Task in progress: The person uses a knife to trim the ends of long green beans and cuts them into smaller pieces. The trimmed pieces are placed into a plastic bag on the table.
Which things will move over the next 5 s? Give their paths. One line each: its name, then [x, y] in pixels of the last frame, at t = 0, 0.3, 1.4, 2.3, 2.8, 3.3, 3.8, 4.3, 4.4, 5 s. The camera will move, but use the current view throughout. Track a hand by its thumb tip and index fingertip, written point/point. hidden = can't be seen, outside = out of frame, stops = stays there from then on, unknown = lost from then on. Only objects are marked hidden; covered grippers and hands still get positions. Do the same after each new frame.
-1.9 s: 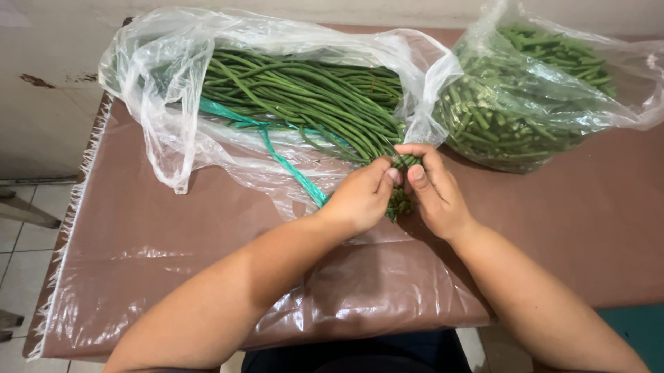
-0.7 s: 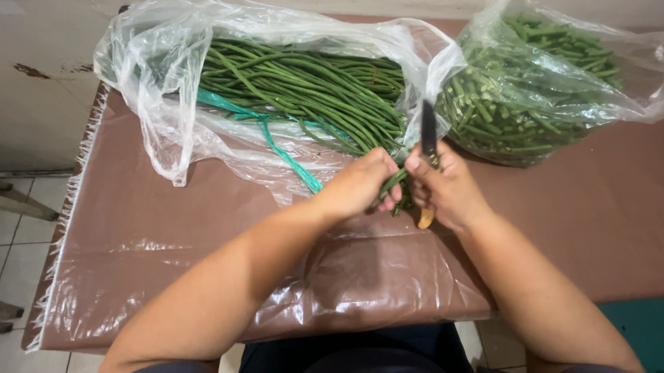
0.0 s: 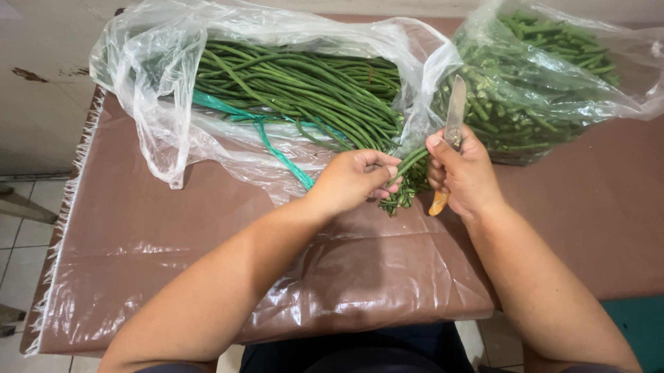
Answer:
knife with orange handle: [451, 142] [453, 143] [424, 147] [401, 158] [561, 83] [615, 42] [412, 162] [411, 174] [438, 154] [630, 3]
small bunch of short green bean lengths: [408, 163] [409, 162] [403, 158] [397, 162] [393, 167] [402, 151] [400, 165] [400, 172] hidden hidden
left hand: [393, 171]/[399, 167] [395, 175]/[397, 168] [392, 163]/[382, 157] [391, 161]/[381, 158] [397, 174]/[387, 173] [394, 169]/[393, 170] [400, 174]/[395, 177] [406, 188]/[401, 188] [420, 200]/[413, 197] [386, 184]/[387, 183]
right hand: [431, 140]/[440, 140] [433, 139]/[441, 139] [433, 142]/[427, 139] [412, 160]/[406, 158] [603, 50]/[573, 65] outside/[614, 2] [418, 163]/[408, 140] [413, 165]/[418, 161] [430, 145]/[437, 147] outside

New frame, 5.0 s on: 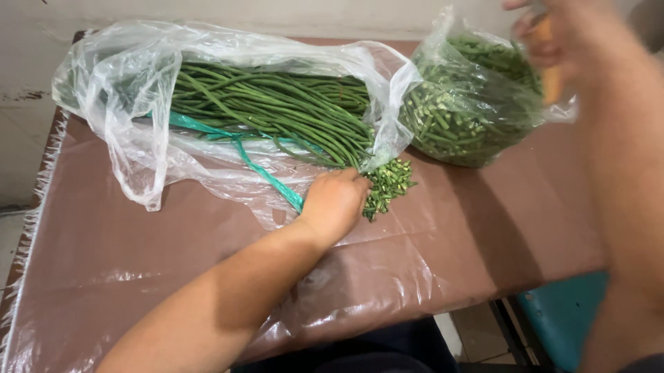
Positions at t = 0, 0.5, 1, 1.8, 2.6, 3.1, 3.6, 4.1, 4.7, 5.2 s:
knife with orange handle: [544, 31] [519, 42] [517, 43] [602, 72] [621, 60] [628, 74] [651, 74] [558, 148] [404, 146] [392, 148]
clear plastic bag of cut beans: [470, 98] [472, 97] [469, 98] [484, 100] [513, 90] [506, 97] [503, 99] [480, 97] stops
left hand: [365, 193]/[365, 191] [364, 195]/[364, 193] [365, 196]/[365, 195] [424, 171]/[427, 155] [506, 61]/[501, 65] [523, 87]/[503, 73] [529, 96]/[516, 68] [341, 73]/[337, 64] [329, 156]/[336, 135] [331, 153]/[335, 139]
right hand: [520, 8]/[516, 21] [490, 65]/[502, 54] [492, 71]/[500, 52] [560, 80]/[593, 61] [601, 61]/[608, 40] [605, 75]/[610, 58] [610, 63]/[621, 46] [516, 141]/[515, 126] [381, 153]/[381, 142] [365, 163]/[369, 149]

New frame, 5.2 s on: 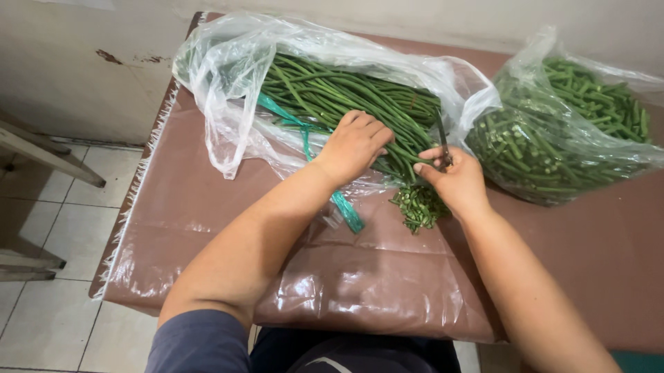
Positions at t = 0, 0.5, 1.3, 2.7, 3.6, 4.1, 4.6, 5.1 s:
knife with orange handle: [446, 161] [433, 173] [528, 172] [487, 172] [491, 174] [488, 180] [478, 172] [437, 172]
small bunch of long green beans: hidden [360, 133] [398, 107] [326, 201] [324, 204] [321, 205] [311, 208] [306, 212]
left hand: [383, 154]/[390, 141] [386, 149]/[397, 141] [334, 103]/[347, 81] [420, 165]/[418, 173] [425, 179]/[425, 182] [435, 177]/[434, 191] [428, 171]/[427, 180] [425, 169]/[426, 185]
right hand: [415, 170]/[422, 157] [409, 169]/[411, 161] [527, 170]/[507, 184] [451, 181]/[458, 155] [452, 173]/[456, 160] [442, 187]/[450, 164] [471, 175]/[455, 151] [447, 173]/[428, 160]

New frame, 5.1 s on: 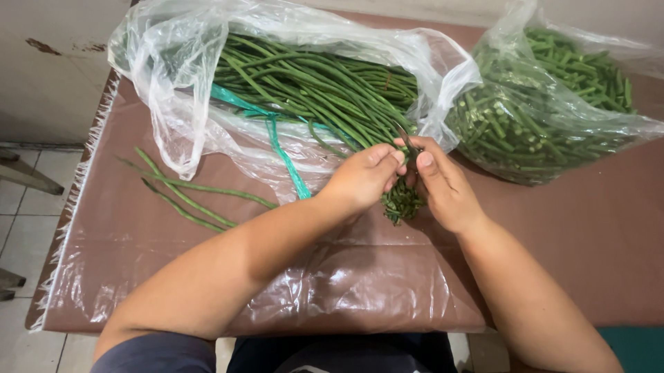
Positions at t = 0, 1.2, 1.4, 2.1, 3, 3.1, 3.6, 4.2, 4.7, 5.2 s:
knife with orange handle: [413, 157] [438, 160] [457, 150] [416, 157] [420, 156] [422, 155] [439, 157] [412, 159] [410, 160] [515, 117]
small bunch of long green beans: [276, 210] [281, 211] [290, 202] [282, 202] [284, 205] [292, 205] [281, 200] [247, 213] [233, 215] [245, 216]
left hand: [401, 155]/[402, 172] [396, 161]/[386, 148] [400, 174]/[393, 169] [396, 154]/[396, 165] [406, 174]/[408, 180] [408, 181]/[412, 182] [407, 177]/[393, 179] [396, 159]/[397, 166] [398, 160]/[399, 175] [407, 170]/[405, 176]
right hand: [424, 157]/[403, 144] [417, 158]/[409, 151] [427, 148]/[428, 147] [425, 158]/[408, 129] [428, 152]/[425, 149] [432, 149]/[428, 149] [419, 153]/[420, 147] [424, 163]/[410, 140] [420, 164]/[409, 138] [417, 147]/[414, 146]

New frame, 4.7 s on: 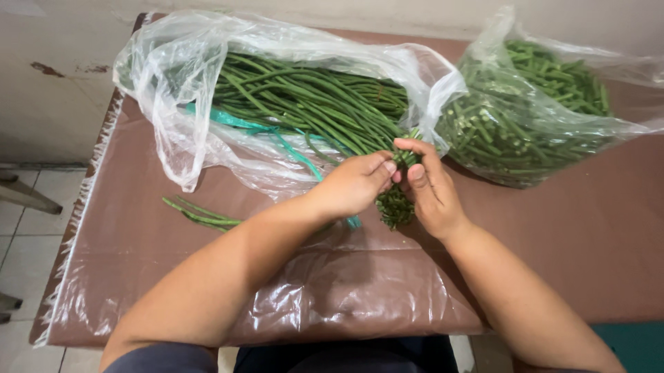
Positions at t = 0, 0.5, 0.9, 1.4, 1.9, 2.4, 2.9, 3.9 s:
knife with orange handle: [405, 166] [500, 123] [590, 83] [438, 154] [453, 140] [408, 162] [405, 168] [424, 159]
small bunch of long green beans: [237, 223] [249, 223] [263, 222] [247, 223] [246, 217] [255, 215] [263, 217] [283, 227]
left hand: [393, 167]/[394, 181] [402, 175]/[401, 181] [409, 178]/[416, 172] [397, 166]/[391, 124] [390, 153]/[394, 162] [394, 158]/[395, 166] [396, 164]/[397, 166] [410, 189]/[407, 182]
right hand: [414, 169]/[402, 145] [410, 153]/[408, 152] [604, 36]/[590, 56] [417, 152]/[410, 143] [447, 138]/[438, 112] [412, 170]/[412, 132] [411, 171]/[407, 151] [434, 151]/[424, 157]

